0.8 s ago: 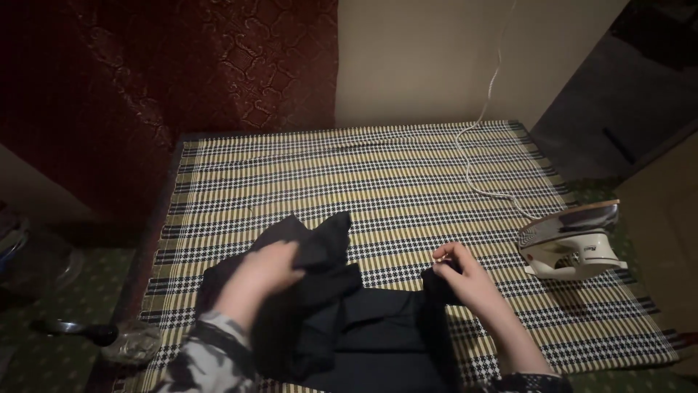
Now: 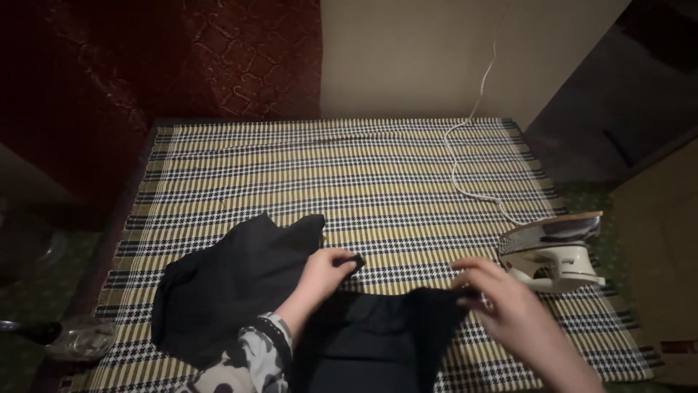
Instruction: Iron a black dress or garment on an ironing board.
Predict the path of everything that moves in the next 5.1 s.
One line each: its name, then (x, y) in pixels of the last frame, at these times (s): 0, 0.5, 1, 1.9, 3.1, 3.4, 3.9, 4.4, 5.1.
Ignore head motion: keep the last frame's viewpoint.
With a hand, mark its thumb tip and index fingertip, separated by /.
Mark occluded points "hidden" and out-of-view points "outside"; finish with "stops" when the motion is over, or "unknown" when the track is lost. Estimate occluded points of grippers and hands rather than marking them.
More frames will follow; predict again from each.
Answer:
black garment: (294, 306) (314, 300) (312, 295) (354, 211) (290, 83) (296, 188) (308, 234) (303, 226) (303, 226)
white corded clothes iron: (553, 254) (553, 254) (553, 254) (553, 254) (553, 254) (553, 254) (553, 254) (553, 254) (420, 262)
left hand: (353, 265)/(352, 257) (443, 265)/(458, 246) (426, 265)/(421, 242) (182, 135)/(193, 125) (74, 50)/(99, 41) (177, 219)/(191, 219) (196, 279)/(178, 273) (230, 276)/(225, 269) (246, 287)/(242, 268)
right hand: (464, 305)/(457, 291) (461, 268)/(459, 256) (466, 253)/(453, 235) outside (572, 210)/(566, 173) (508, 308)/(504, 286) (519, 345)/(522, 342) (532, 298)/(566, 290) (415, 268)/(422, 253)

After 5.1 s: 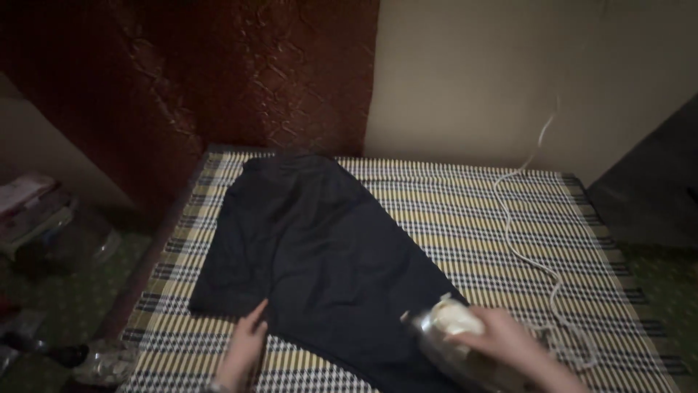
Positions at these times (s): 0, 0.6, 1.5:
white corded clothes iron: (464, 347) (368, 276) (465, 289)
left hand: (265, 323)/(264, 302) (258, 333)/(250, 305) (238, 340)/(213, 317)
right hand: (451, 339)/(459, 321) (356, 255)/(371, 254) (438, 249)/(455, 256)

